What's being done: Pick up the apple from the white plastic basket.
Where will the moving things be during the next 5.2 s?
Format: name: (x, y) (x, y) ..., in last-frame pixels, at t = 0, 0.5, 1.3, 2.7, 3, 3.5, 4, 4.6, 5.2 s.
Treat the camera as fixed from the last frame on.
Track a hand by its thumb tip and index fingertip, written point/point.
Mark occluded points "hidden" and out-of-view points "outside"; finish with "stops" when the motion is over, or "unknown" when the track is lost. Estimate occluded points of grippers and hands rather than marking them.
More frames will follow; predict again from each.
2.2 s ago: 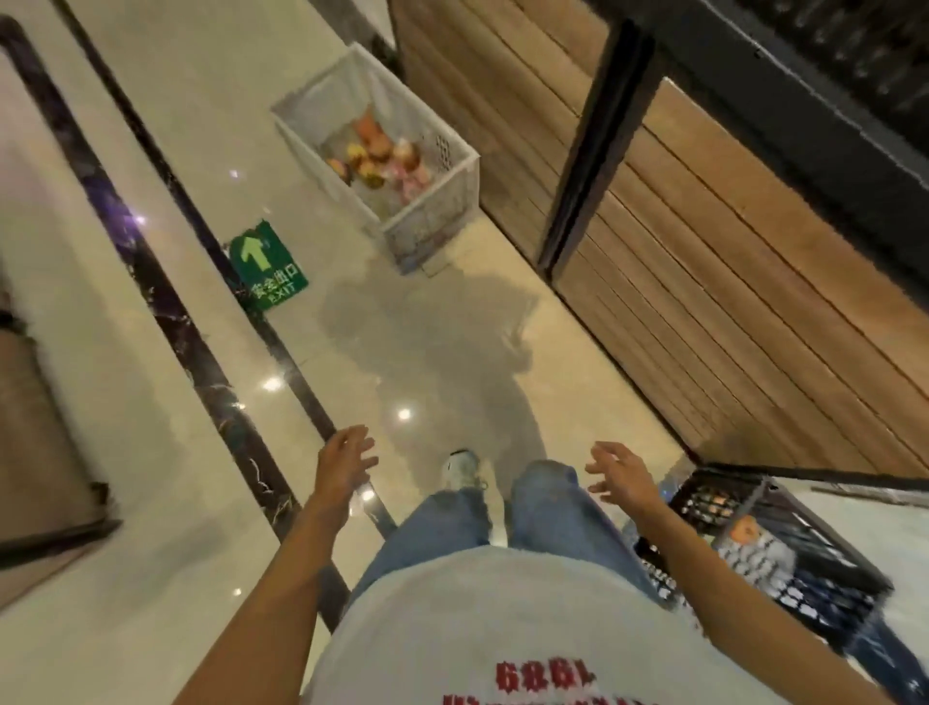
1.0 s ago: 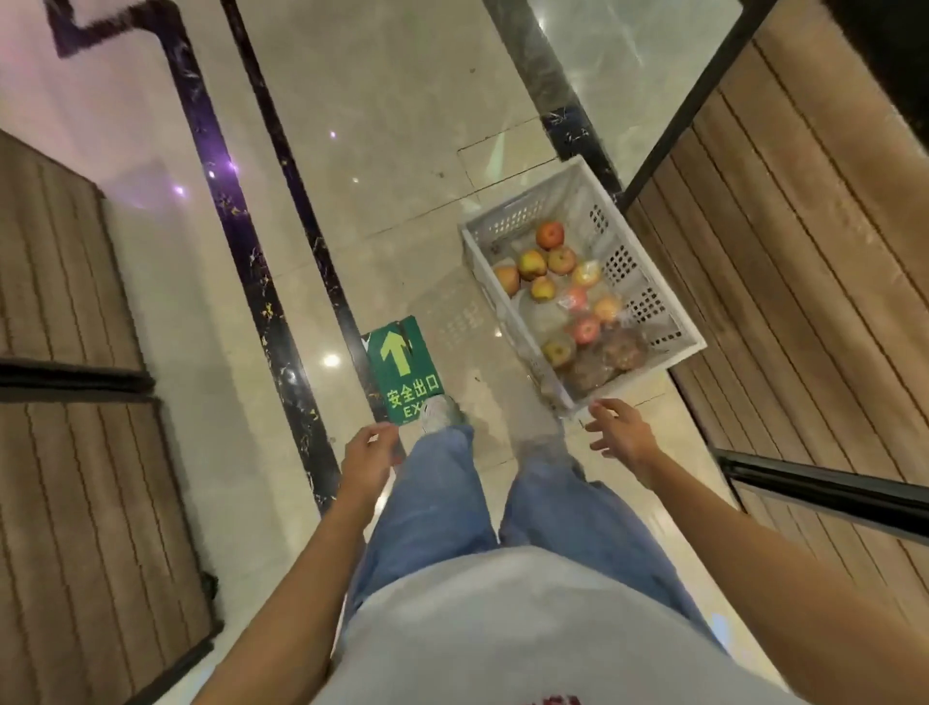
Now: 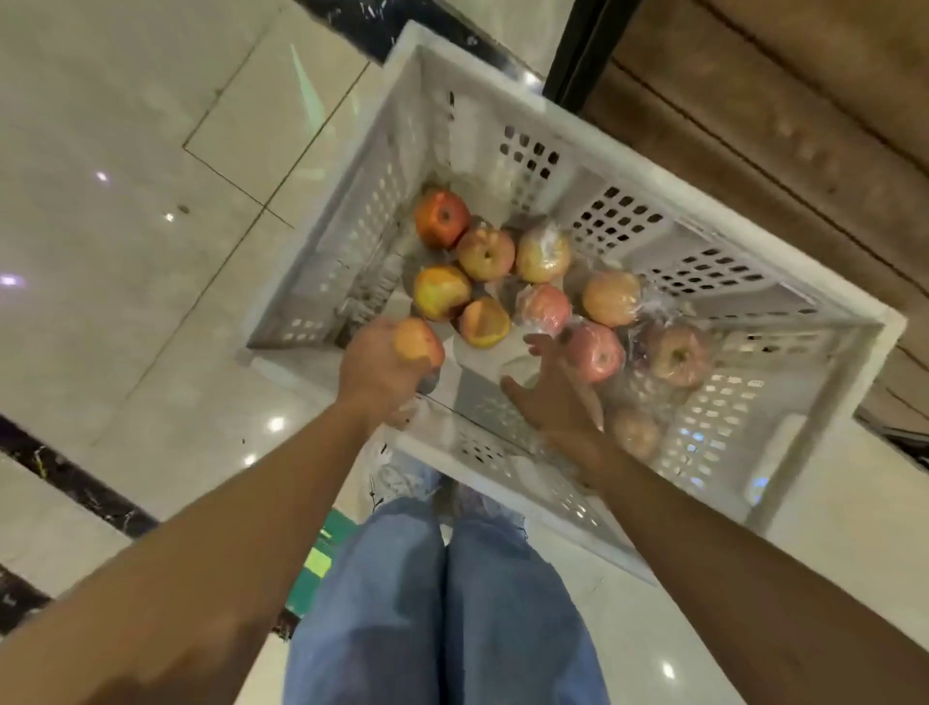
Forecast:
large red apple: (417, 346) (422, 351) (433, 361) (462, 339) (495, 326) (520, 323) (477, 328) (444, 347) (418, 342)
small yellow-green apple: (483, 323) (477, 326) (518, 379) (650, 398) (663, 378) (658, 377) (645, 390) (620, 386) (623, 398)
left hand: (435, 364)/(404, 327) (444, 334)/(384, 325) (438, 337)/(439, 329) (447, 315)/(466, 327) (493, 294)/(490, 311) (567, 361)/(522, 251) (507, 370)/(454, 261) (427, 320)/(453, 344) (388, 314)/(436, 337)
right hand: (501, 379)/(527, 338) (463, 350)/(477, 302) (518, 352)/(515, 358) (703, 360)/(572, 373) (714, 356)/(603, 369) (705, 353)/(595, 369) (694, 365)/(581, 381) (655, 386)/(599, 338) (565, 428)/(675, 359)

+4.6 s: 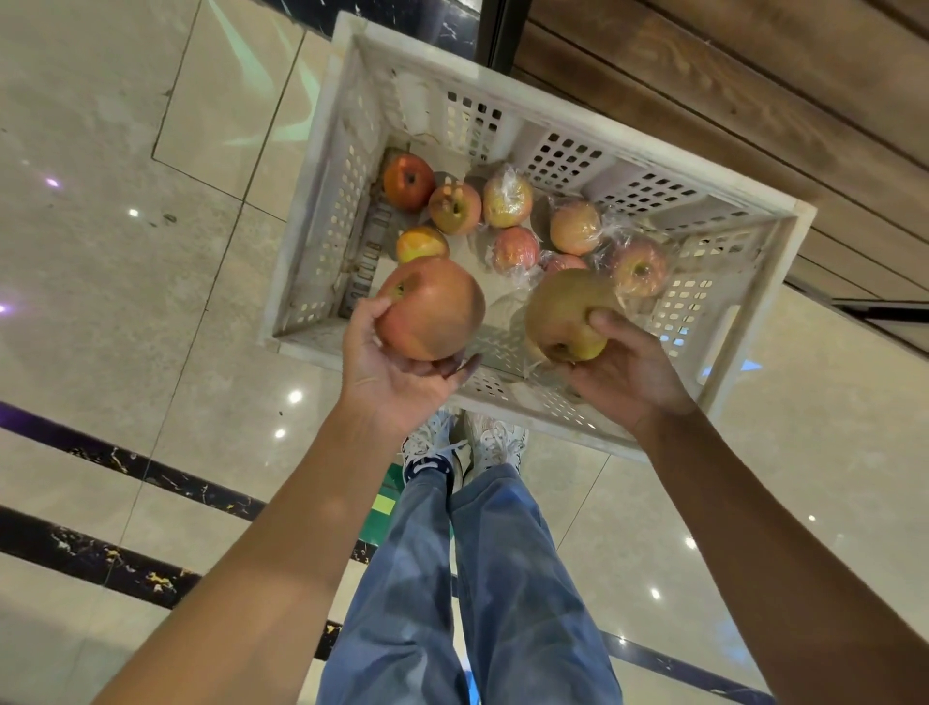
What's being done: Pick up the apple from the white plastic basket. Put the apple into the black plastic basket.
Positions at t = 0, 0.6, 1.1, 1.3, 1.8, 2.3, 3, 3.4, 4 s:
large red apple: (430, 308) (409, 308) (417, 309) (421, 306) (472, 463) hidden hidden hidden hidden
small yellow-green apple: (572, 314) (572, 325) (586, 310) (623, 313) (877, 486) hidden hidden outside outside
left hand: (411, 292)/(438, 304) (380, 292)/(423, 300) (384, 290)/(431, 299) (387, 285)/(437, 298) (475, 413)/(443, 383) unknown
right hand: (589, 313)/(556, 275) (533, 355)/(605, 288) (625, 263)/(550, 299) (679, 259)/(558, 303) outside/(783, 411) unknown

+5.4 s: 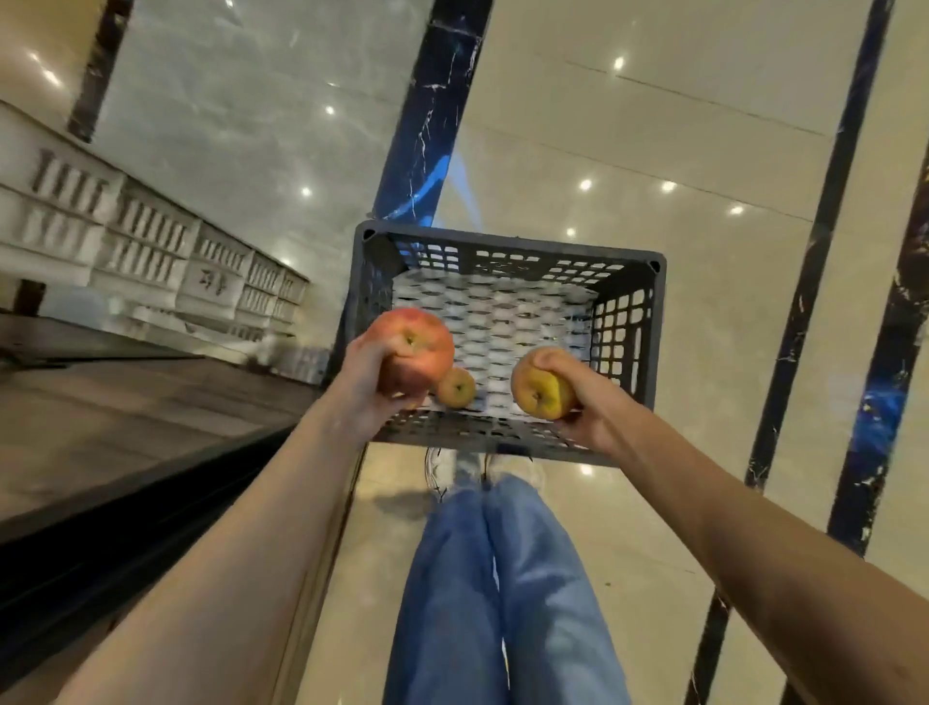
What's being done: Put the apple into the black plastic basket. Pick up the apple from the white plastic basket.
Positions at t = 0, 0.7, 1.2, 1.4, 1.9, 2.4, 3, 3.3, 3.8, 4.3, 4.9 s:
large red apple: (411, 350) (424, 293) (419, 298) (419, 299) (418, 300) (422, 301) (422, 301) (422, 301) (422, 301) (422, 301) hidden
small yellow-green apple: (544, 385) (458, 341) (446, 341) (448, 344) (452, 345) (457, 346) (457, 346) (457, 346) (457, 346) (457, 346) hidden
left hand: (418, 351)/(409, 331) (420, 290)/(405, 285) (416, 299)/(401, 283) (415, 299)/(400, 290) (413, 300)/(399, 289) (420, 321)/(406, 305) (457, 461)/(441, 438) (417, 574)/(405, 529) outside outside outside
right hand: (532, 362)/(541, 369) (444, 354)/(467, 329) (429, 354)/(449, 323) (441, 362)/(450, 324) (440, 360)/(458, 324) (458, 354)/(475, 329) (543, 448)/(556, 428) (632, 546)/(628, 508) (817, 701)/(764, 609) outside outside

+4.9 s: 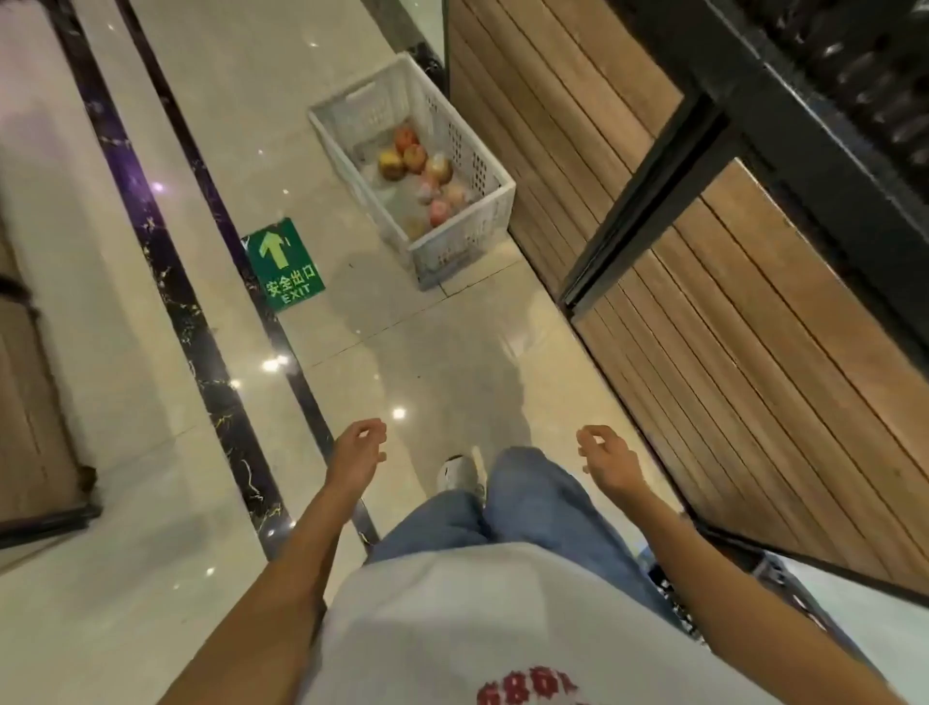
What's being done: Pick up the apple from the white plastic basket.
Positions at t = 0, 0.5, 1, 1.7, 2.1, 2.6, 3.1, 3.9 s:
yellow-orange apple: (390, 163) (390, 163) (390, 163) (390, 163) (390, 163) (390, 163) (390, 165) (364, 118)
plastic-wrapped greenish apple: (415, 227) (415, 227) (415, 227) (415, 227) (415, 227) (415, 227) (415, 226) (379, 162)
left hand: (379, 424)/(383, 422) (297, 289)/(305, 296) (180, 209)/(193, 219) (221, 29)/(230, 42) (334, 64)/(339, 68) (381, 155)/(381, 144) (388, 173)/(390, 160) (352, 129)/(367, 107)
right hand: (578, 434)/(579, 436) (477, 259)/(484, 273) (335, 128)/(350, 148) (304, 81)/(315, 103) (366, 124)/(380, 135) (389, 209)/(421, 219) (401, 221)/(425, 228) (377, 149)/(394, 165)

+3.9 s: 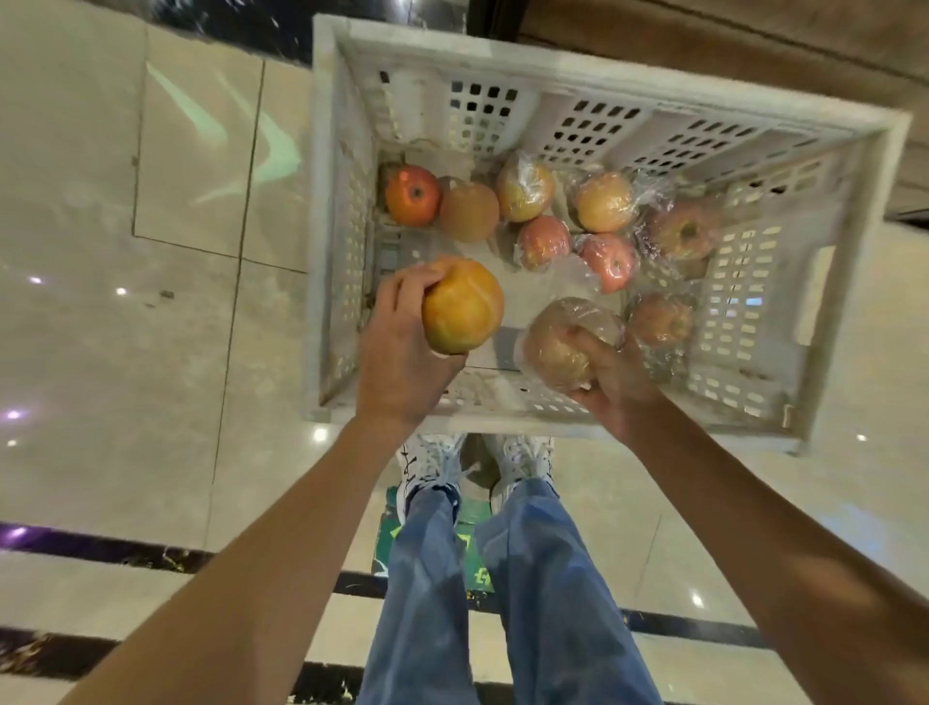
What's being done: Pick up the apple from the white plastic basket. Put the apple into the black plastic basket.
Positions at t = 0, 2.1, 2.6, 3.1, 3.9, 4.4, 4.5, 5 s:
yellow-orange apple: (460, 304) (389, 308) (378, 317) (395, 316) (485, 299) (492, 304) (498, 308) (620, 435)
plastic-wrapped greenish apple: (569, 345) (622, 385) (597, 310) (609, 326) (581, 334) (579, 332) (585, 332) (601, 348)
left hand: (468, 353)/(436, 271) (332, 324)/(450, 314) (321, 332)/(431, 325) (353, 322)/(446, 321) (483, 305)/(485, 305) (500, 319)/(487, 308) (509, 326)/(490, 309) (715, 525)/(570, 377)
right hand: (549, 331)/(575, 309) (669, 344)/(579, 365) (552, 372)/(613, 243) (556, 355)/(636, 288) (560, 350)/(598, 310) (555, 355)/(595, 309) (561, 352)/(600, 311) (708, 434)/(682, 426)

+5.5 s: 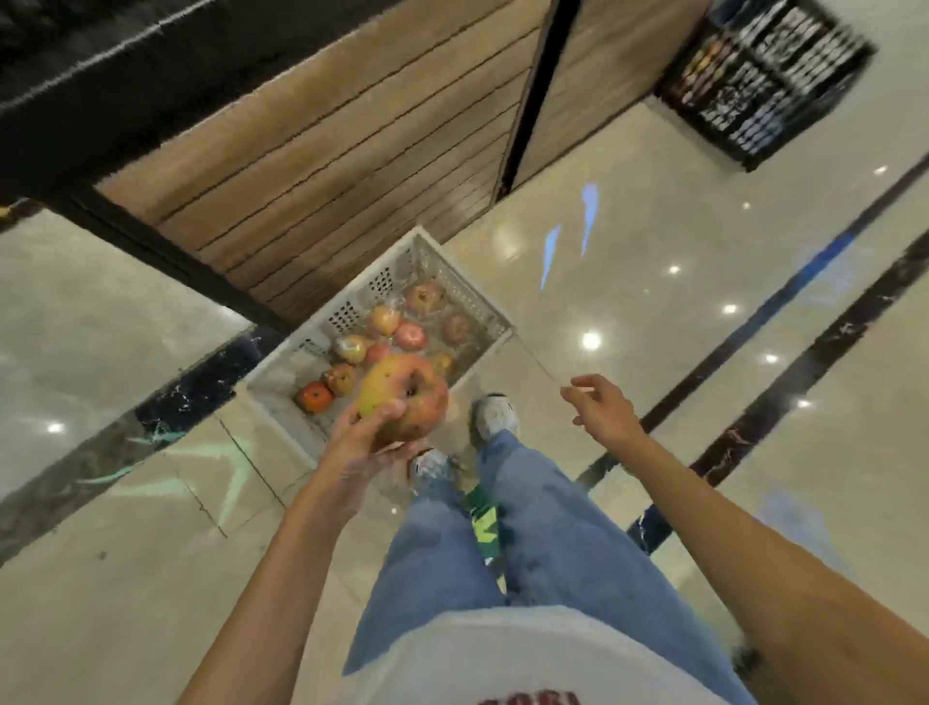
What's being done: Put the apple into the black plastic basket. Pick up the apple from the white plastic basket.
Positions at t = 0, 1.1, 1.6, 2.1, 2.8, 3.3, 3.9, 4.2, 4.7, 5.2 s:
yellow-orange apple: (402, 397) (847, 177) outside outside outside (782, 42) (777, 55) (763, 66) (765, 60) (811, 13)
left hand: (409, 408)/(403, 385) (820, 189)/(778, 208) outside outside outside (775, 49)/(759, 52) (781, 60)/(750, 63) (760, 68)/(741, 69) (756, 62)/(747, 60) (819, 25)/(805, 34)
right hand: (559, 386)/(566, 384) (846, 302)/(832, 316) (918, 213)/(898, 235) outside (882, 21)/(876, 38) (800, 78)/(792, 93) (797, 80)/(791, 93) (799, 78)/(793, 91) (797, 79)/(791, 92) (837, 53)/(836, 63)

